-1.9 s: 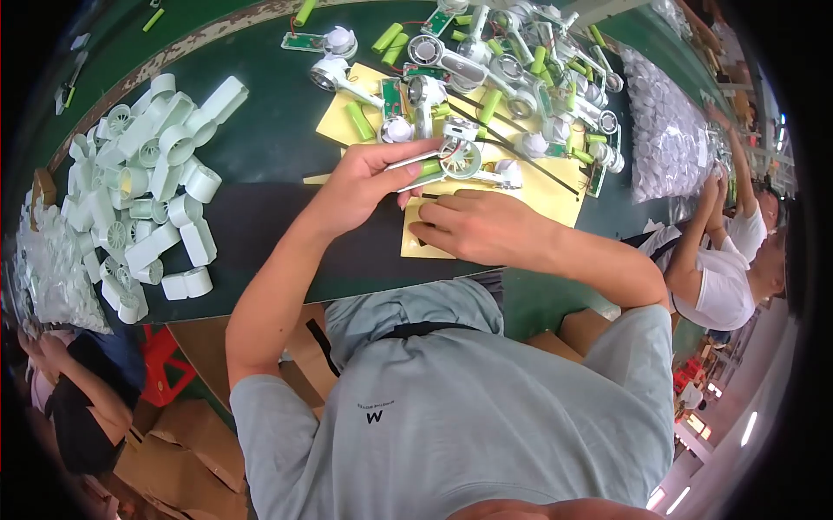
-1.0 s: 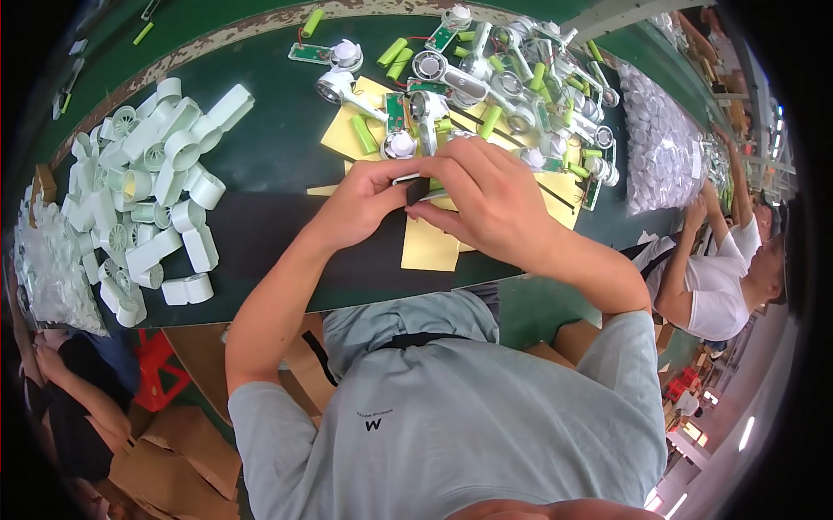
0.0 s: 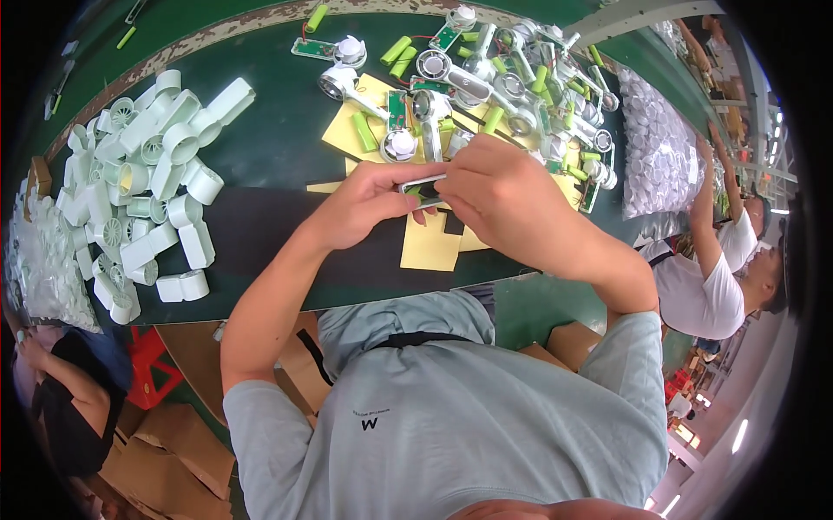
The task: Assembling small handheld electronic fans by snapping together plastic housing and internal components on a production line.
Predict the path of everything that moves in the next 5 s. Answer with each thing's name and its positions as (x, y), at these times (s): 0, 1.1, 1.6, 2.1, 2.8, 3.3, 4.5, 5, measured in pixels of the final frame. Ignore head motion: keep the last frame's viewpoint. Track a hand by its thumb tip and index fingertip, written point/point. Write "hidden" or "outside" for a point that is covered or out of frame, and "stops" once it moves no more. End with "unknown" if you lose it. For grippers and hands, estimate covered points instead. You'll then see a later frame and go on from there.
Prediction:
pale green fan housing: (423, 191) (431, 211) (410, 169) (401, 172) (413, 171) (420, 177) (416, 178) (411, 165)
fan front panel with wired battery: hidden (426, 160) (418, 147) (402, 157) (413, 153) (421, 162) (420, 170) (412, 155)
black foam pad: (424, 191) (406, 209) hidden hidden hidden hidden hidden hidden
left hand: (413, 201)/(446, 168) (390, 229)/(425, 185) (429, 181)/(422, 158) (430, 173)/(417, 147) (432, 178)/(415, 142) (430, 187)/(417, 144) (418, 188)/(401, 146) (399, 176)/(389, 143)
right hand: (458, 199)/(453, 192) (453, 158)/(412, 126) (447, 156)/(441, 131) (433, 155)/(427, 133) (447, 149)/(447, 127) (453, 166)/(460, 145) (444, 188)/(446, 161) (435, 183)/(439, 151)

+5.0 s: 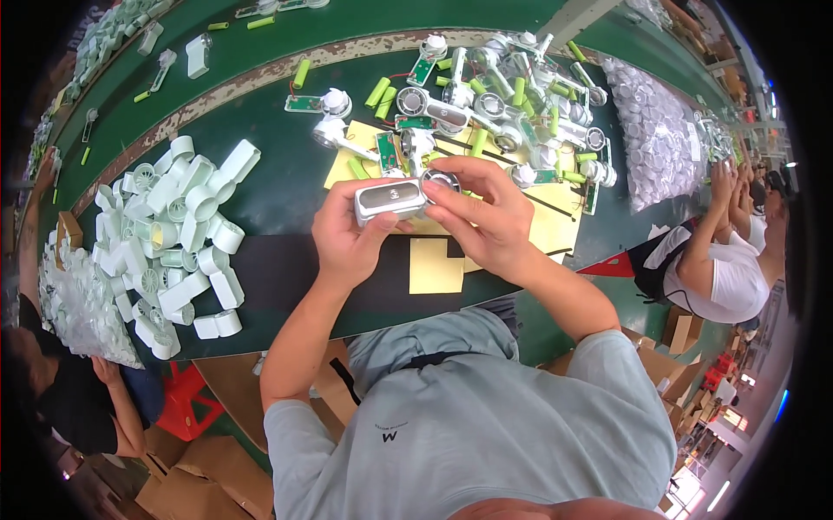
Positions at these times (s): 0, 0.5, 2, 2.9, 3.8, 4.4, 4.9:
pale green fan housing: (401, 203) (412, 212) (430, 222) (417, 217) (405, 195) outside outside
fan front panel with wired battery: (401, 194) (431, 230) hidden (426, 220) (410, 204) outside outside
pale green fan housing: (233, 166) (233, 166) (233, 166) (233, 166) (233, 166) (260, 161) (290, 179)
left hand: (390, 215)/(382, 185) (418, 233)/(414, 199) (436, 256)/(401, 224) (409, 230)/(412, 210) (395, 211)/(393, 181) (270, 169)/(247, 159) (281, 163)/(277, 132)
right hand: (427, 215)/(423, 187) (452, 175)/(431, 175) (491, 161)/(449, 190) (461, 171)/(428, 194) (430, 173)/(417, 157) outside outside

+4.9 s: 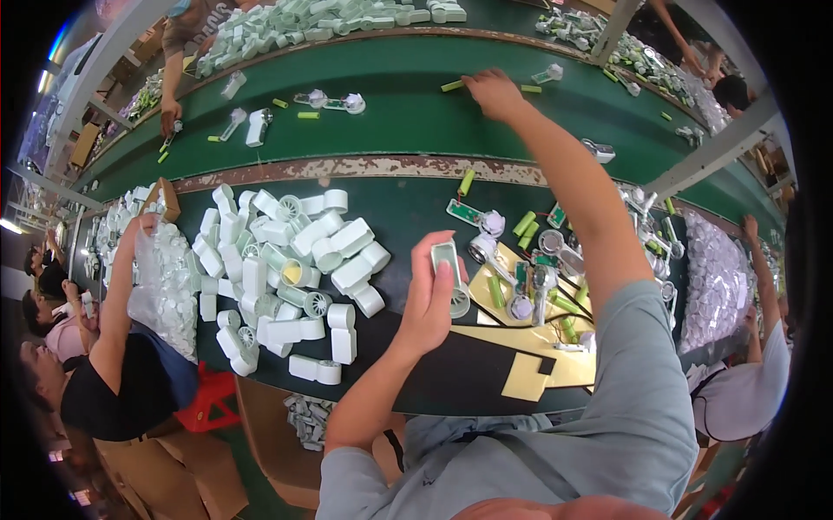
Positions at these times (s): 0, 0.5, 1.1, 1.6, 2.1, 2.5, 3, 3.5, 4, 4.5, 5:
pale green fan housing: (449, 278) (491, 312) (522, 321) (523, 322) (528, 359) (531, 335) (532, 334) (533, 334) (534, 335) (517, 334) (517, 333)
fan front panel with wired battery: (469, 82) (575, 295) (543, 369) (540, 385) (531, 301) (503, 293) (502, 295) (505, 296) stops
black foam pad: hidden hidden hidden hidden hidden hidden (565, 364) (525, 372) (525, 372) (517, 343) (515, 335)
left hand: (444, 261)/(442, 230) (477, 282)/(488, 270) (499, 312)/(524, 303) (508, 329)/(521, 304) (515, 354)/(525, 348) (515, 331)/(525, 324) (519, 331)/(527, 322) (521, 331)/(529, 323) (521, 334)/(530, 325) (506, 337)/(530, 320) (510, 337)/(534, 322)
right hand: (479, 96)/(464, 78) (579, 236)/(547, 242) (550, 331)/(525, 326) (539, 353)/(533, 327) (579, 335)/(594, 286) (551, 386)/(538, 365) (563, 383)/(568, 372) (533, 375)/(537, 364) (527, 385)/(535, 367) (532, 354)/(534, 340) (536, 351)/(535, 343)

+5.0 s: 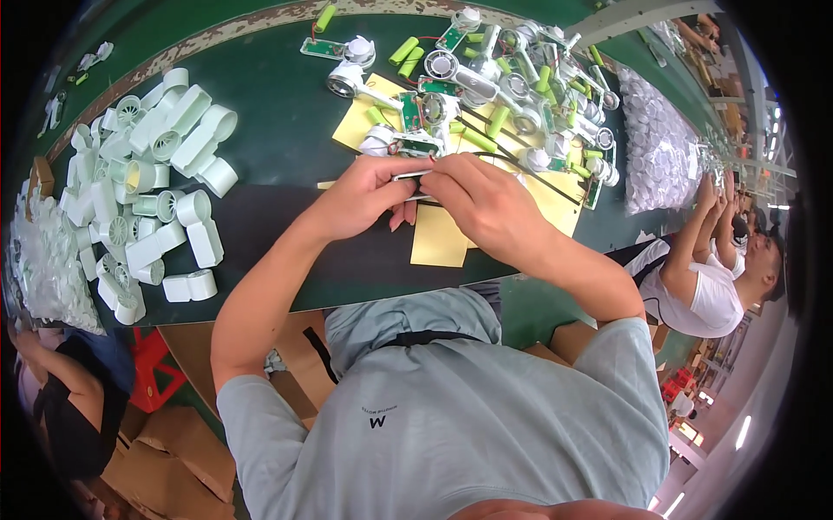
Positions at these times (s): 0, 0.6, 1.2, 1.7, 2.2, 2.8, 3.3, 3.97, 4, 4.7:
pale green fan housing: (415, 181) (439, 263) (441, 181) (428, 184) (426, 180) (437, 191) (433, 189) (444, 191) (445, 193) (430, 187)
fan front panel with wired battery: (401, 144) (428, 197) (448, 164) (437, 164) (431, 162) (435, 169) (439, 170) (448, 214) (448, 215) (444, 196)
black foam pad: (416, 186) (410, 260) (414, 211) (416, 182) (416, 180) hidden hidden hidden hidden hidden
left hand: (411, 191)/(441, 169) (386, 256)/(435, 233) (406, 181)/(431, 166) (449, 191)/(429, 166) (442, 184)/(431, 156) (448, 198)/(434, 175) (448, 200)/(439, 167) (458, 223)/(443, 161) (457, 224)/(442, 164) (419, 199)/(424, 187)
right hand: (448, 203)/(444, 191) (461, 233)/(409, 162) (471, 177)/(472, 130) (456, 175)/(468, 153) (460, 175)/(460, 149) (463, 178)/(464, 150) (470, 187)/(470, 155) (479, 147)/(463, 159) (482, 147)/(464, 159) (488, 139)/(441, 166)

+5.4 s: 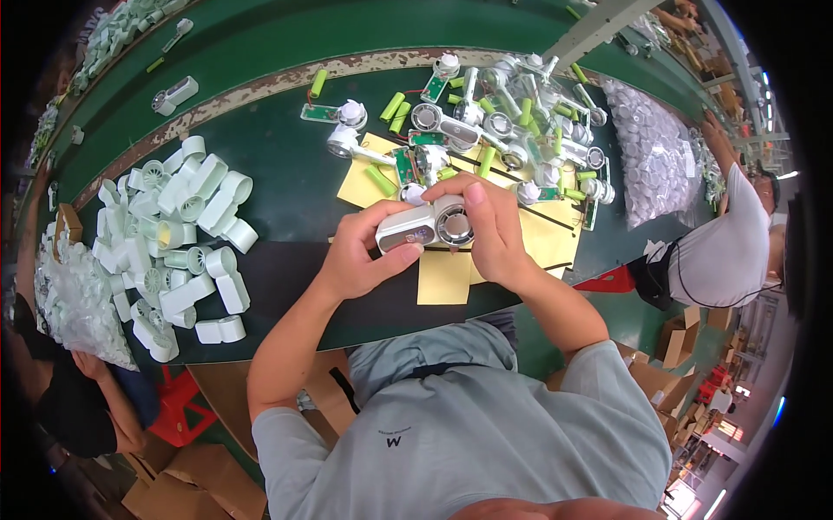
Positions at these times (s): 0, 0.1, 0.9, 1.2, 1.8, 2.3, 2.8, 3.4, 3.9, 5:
pale green fan housing: (423, 221) (424, 221) (421, 225) (424, 251) (425, 256) (433, 251) (404, 214) outside outside outside
fan front panel with wired battery: (428, 231) (430, 231) (432, 201) hidden hidden hidden (412, 222) hidden hidden hidden
pale green fan housing: (225, 203) (225, 203) (225, 203) (225, 203) (225, 203) (225, 203) (225, 203) (225, 203) (235, 189) (388, 186)
left hand: (416, 249)/(419, 216) (417, 249)/(420, 216) (433, 251)/(411, 196) (439, 269)/(418, 220) (437, 269)/(389, 254) (437, 277)/(400, 244) (394, 227)/(406, 209) (254, 198)/(232, 167) (240, 202)/(233, 179) (401, 212)/(367, 154)
right hand: (477, 183)/(433, 199) (476, 184)/(434, 198) (467, 164)/(441, 203) (452, 215)/(437, 217) (458, 201)/(446, 224) (472, 206)/(451, 224) (422, 207)/(405, 176) (397, 4)/(400, 14) outside (428, 274)/(413, 245)

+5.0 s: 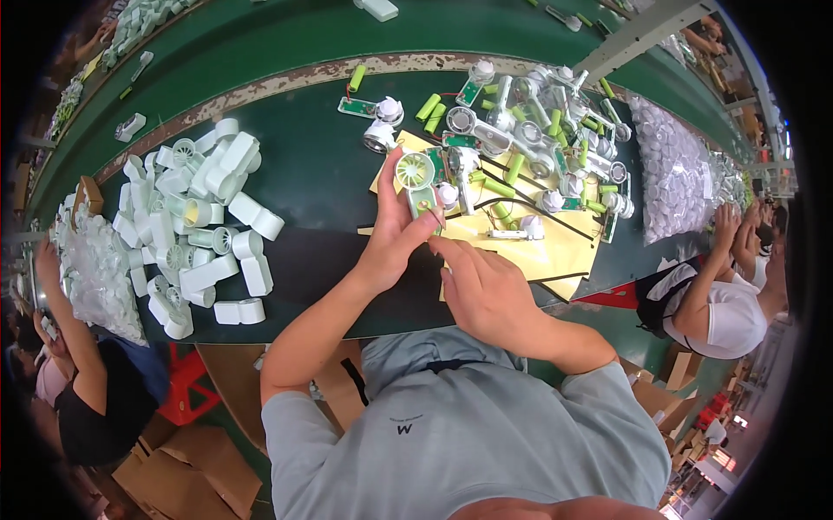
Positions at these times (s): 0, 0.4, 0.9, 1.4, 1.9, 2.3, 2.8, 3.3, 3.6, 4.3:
pale green fan housing: (418, 185) (425, 189) (433, 180) (433, 184) (444, 205) (455, 216) (461, 219) (439, 228) (453, 215) (450, 193)
fan front panel with wired battery: hidden hidden (420, 272) (428, 274) (427, 279) (421, 281) (424, 283) (422, 283) (412, 279) (452, 210)
black foam pad: hidden hidden hidden (460, 309) (464, 273) (466, 270) (460, 239) (438, 229) (443, 219) hidden
left hand: (430, 210)/(400, 152) (439, 213)/(414, 160) (424, 199)/(435, 171) (427, 202)/(434, 173) (435, 220)/(447, 187) (440, 228)/(449, 202) (437, 234)/(459, 205) (428, 235)/(457, 210) (431, 225)/(455, 196) (416, 208)/(443, 180)
right hand: (452, 272)/(440, 243) (446, 279)/(434, 251) (487, 308)/(485, 293) (468, 320)/(469, 311) (471, 279)/(475, 272) (468, 285)/(477, 259) (481, 256)/(480, 239) (465, 243)/(464, 234) (465, 258)/(460, 215) (496, 199)/(488, 166)

